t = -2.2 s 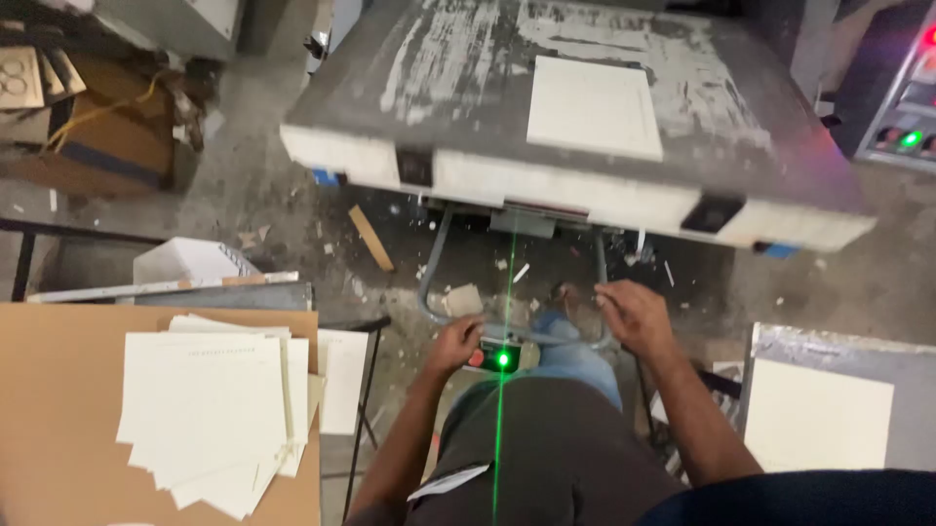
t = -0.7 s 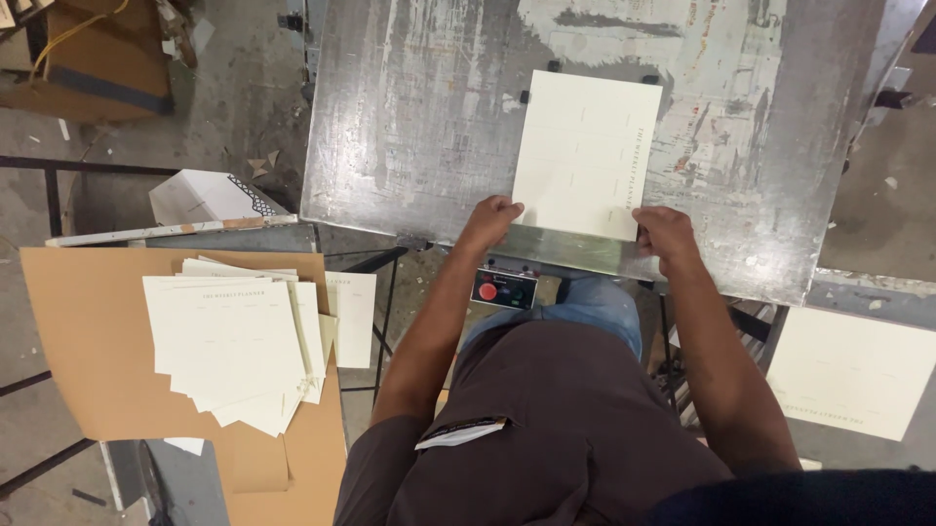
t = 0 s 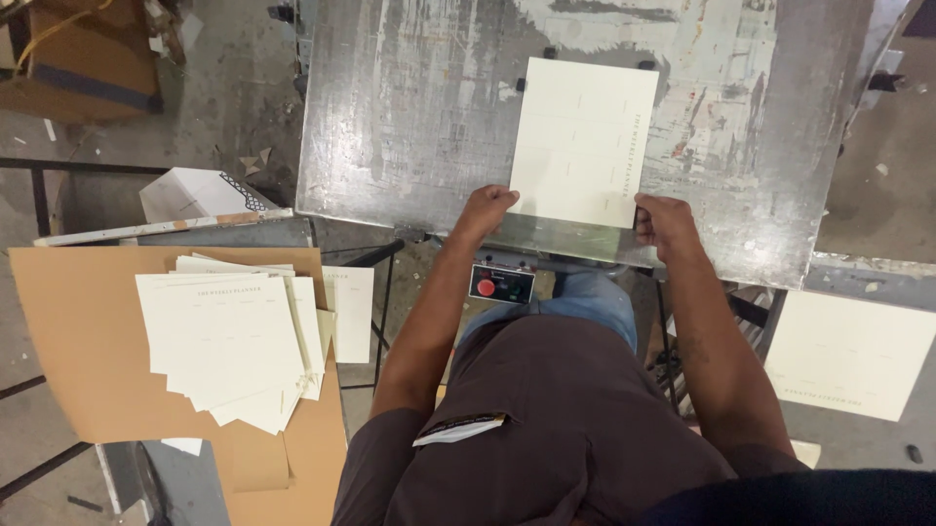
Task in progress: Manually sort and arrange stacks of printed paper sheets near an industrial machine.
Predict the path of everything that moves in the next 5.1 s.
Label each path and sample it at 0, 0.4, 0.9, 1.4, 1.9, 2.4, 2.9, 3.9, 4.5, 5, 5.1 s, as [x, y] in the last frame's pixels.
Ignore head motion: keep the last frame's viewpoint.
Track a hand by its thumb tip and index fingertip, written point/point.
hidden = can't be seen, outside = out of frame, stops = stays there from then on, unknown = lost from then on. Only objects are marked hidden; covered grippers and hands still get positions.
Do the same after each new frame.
cream weekly planner sheet: [582, 142] [581, 142] [583, 155] [548, 206] [410, 175] [224, 236] [145, 329] [130, 353] [98, 358] stops
whitish weekly planner sheet: [350, 311] [350, 311] [350, 311] [350, 311] [350, 311] [350, 311] [350, 311] [350, 311] [350, 311] [350, 311] [315, 286]
left hand: [516, 194]/[514, 198] [514, 194]/[514, 197] [510, 210]/[504, 202] [512, 261]/[519, 255] [406, 266]/[409, 251] [292, 305]/[287, 291] [230, 344]/[234, 339] [214, 341]/[212, 340] [195, 339]/[194, 338] [226, 351]/[217, 339] [228, 349]/[218, 338]
right hand: [638, 196]/[639, 209] [642, 195]/[637, 196] [633, 217]/[629, 210] [620, 257]/[617, 250] [503, 220]/[502, 208] [370, 221]/[361, 203] [449, 227]/[447, 216] [468, 228]/[468, 216] [419, 242]/[418, 230] [319, 280]/[334, 251] [312, 279]/[322, 267]

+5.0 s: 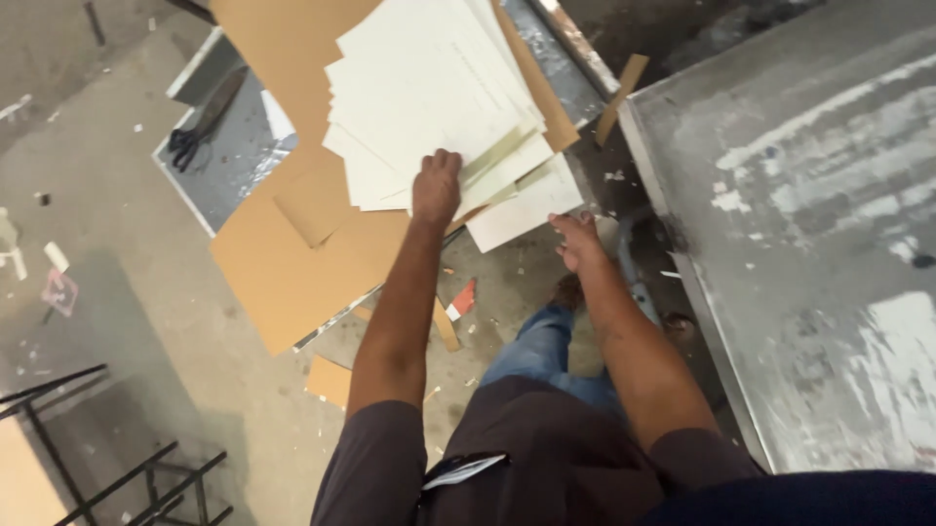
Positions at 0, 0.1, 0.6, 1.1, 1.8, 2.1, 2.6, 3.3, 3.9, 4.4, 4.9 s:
cream weekly planner sheet: [436, 83] [430, 88] [426, 83] [437, 93] [507, 114] [770, 247] [819, 426] [909, 498] [921, 468] [907, 459] [917, 460]
whitish weekly planner sheet: [526, 207] [529, 207] [527, 203] [556, 211] [656, 274] [762, 387] [743, 494] hidden hidden hidden hidden
left hand: [447, 179]/[455, 163] [449, 179]/[456, 164] [450, 173]/[455, 159] [454, 175]/[459, 161] [480, 178]/[488, 164] [708, 331]/[734, 322] [792, 507]/[801, 500] [850, 361]/[860, 356] [865, 370]/[894, 363] [839, 363]/[858, 359] [846, 363]/[864, 359]
right hand: [550, 219]/[576, 208] [546, 210]/[556, 207] [566, 218]/[578, 214] [577, 215]/[585, 223] [709, 333]/[712, 328] [789, 448]/[795, 438] [848, 489]/[841, 473] outside outside outside outside

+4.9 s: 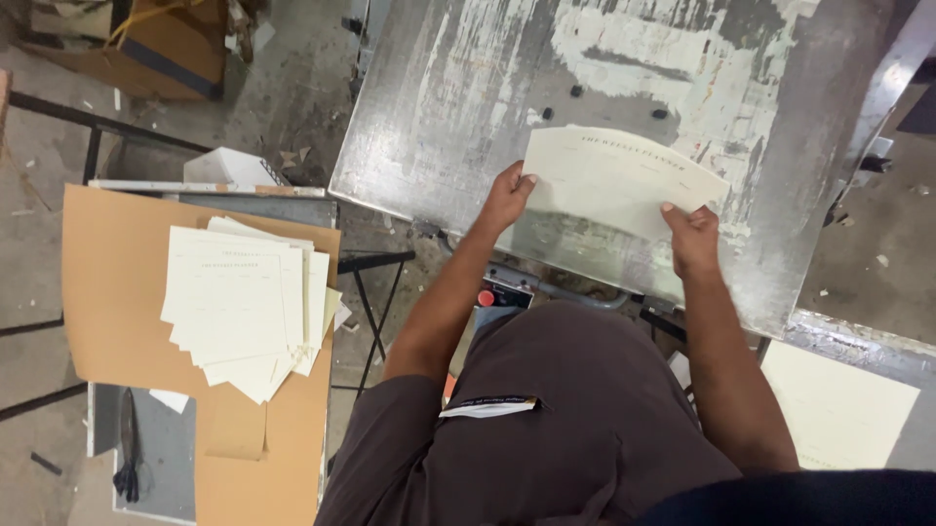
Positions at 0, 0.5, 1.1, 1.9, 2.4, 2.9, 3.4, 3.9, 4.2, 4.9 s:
cream weekly planner sheet: [617, 180] [634, 156] [646, 165] [629, 167] [649, 151] [640, 163] [624, 190] [625, 186] [631, 173] [681, 152]
left hand: [535, 178]/[541, 166] [544, 142]/[556, 134] [545, 159]/[555, 151] [519, 152]/[509, 104] [571, 156]/[577, 146] [573, 167]/[579, 155] [561, 194]/[567, 182] [559, 188]/[564, 176] [573, 142]/[583, 132] [581, 58]/[586, 5]
right hand: [667, 207]/[674, 193] [687, 212]/[689, 190] [695, 210]/[701, 193] [702, 180]/[702, 167] [727, 142]/[818, 68] [675, 185]/[680, 172] [649, 209]/[653, 196] [649, 213]/[655, 195] [755, 185]/[789, 132] [741, 204]/[753, 181]

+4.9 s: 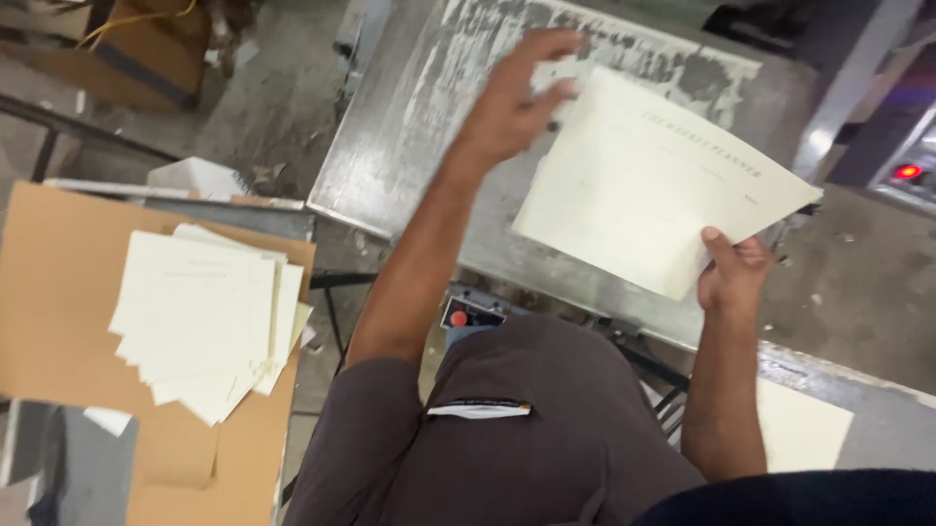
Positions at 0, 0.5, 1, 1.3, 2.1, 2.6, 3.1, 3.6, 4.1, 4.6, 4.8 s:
cream weekly planner sheet: [654, 183] [712, 146] [730, 148] [707, 184] [676, 212] [676, 215] stops
left hand: [572, 85]/[579, 39] [589, 187]/[598, 163] [596, 183]/[617, 175] [540, 160]/[552, 131] [571, 155]/[590, 123] [573, 153]/[589, 127] [574, 150]/[579, 149] stops
right hand: [706, 232]/[716, 212] [725, 233]/[746, 201] [739, 243]/[761, 210] [744, 259]/[763, 232] [748, 260]/[761, 242] [746, 260]/[761, 242] [742, 262]/[753, 245] stops

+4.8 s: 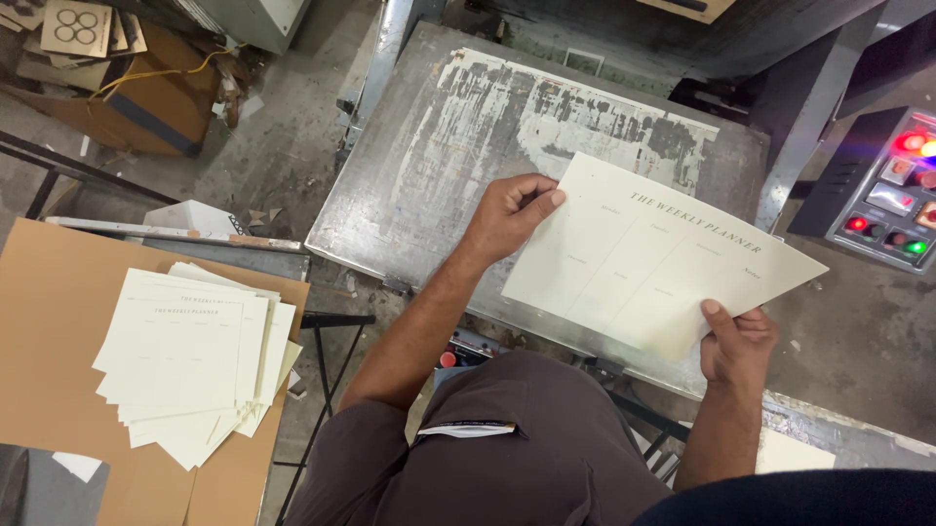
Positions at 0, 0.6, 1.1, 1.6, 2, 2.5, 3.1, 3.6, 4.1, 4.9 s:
cream weekly planner sheet: [648, 259] [645, 257] [661, 265] [655, 279] [631, 282] [676, 243] [712, 234] [704, 232] [636, 227] [621, 270]
left hand: [560, 197]/[562, 199] [559, 196]/[562, 198] [567, 209]/[567, 207] [568, 238]/[599, 186] [586, 202]/[604, 194] [589, 228]/[611, 201] [587, 267]/[606, 221] [596, 261]/[597, 221] [564, 222]/[573, 219] [560, 256]/[567, 252]
right hand: [709, 304]/[718, 288] [707, 305]/[716, 289] [713, 305]/[725, 288] [708, 309]/[715, 291] [674, 300]/[676, 284] [699, 298]/[706, 274] [720, 301]/[734, 276] [705, 301]/[721, 275] [686, 310]/[681, 290] [647, 291]/[652, 285]

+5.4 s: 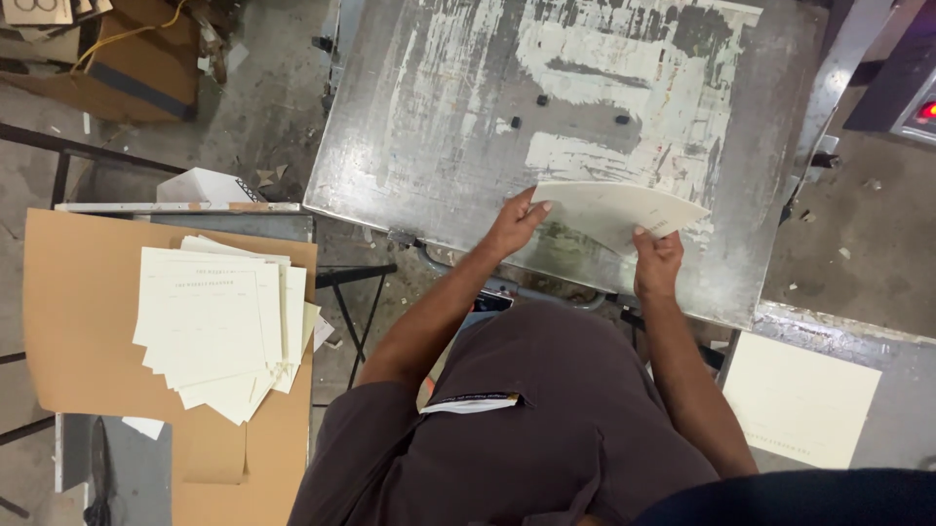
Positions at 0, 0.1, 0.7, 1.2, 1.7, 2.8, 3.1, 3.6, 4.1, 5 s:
cream weekly planner sheet: [614, 212] [617, 215] [614, 207] [643, 218] [653, 223] [617, 207] [611, 203] [591, 222] [614, 209] [598, 214]
left hand: [549, 205]/[556, 192] [551, 209]/[559, 194] [552, 194]/[557, 196] [567, 149]/[575, 127] [576, 152]/[592, 128] [572, 192]/[576, 179] [532, 185]/[539, 178] [520, 212]/[524, 206] [572, 210]/[585, 164] [541, 224]/[545, 213]
right hand: [638, 230]/[650, 215] [639, 229]/[650, 213] [654, 233]/[653, 222] [685, 243]/[689, 229] [694, 244]/[695, 228] [666, 219]/[671, 200] [679, 243]/[684, 221] [631, 238]/[636, 229] [670, 199]/[653, 181] [623, 230]/[630, 219]

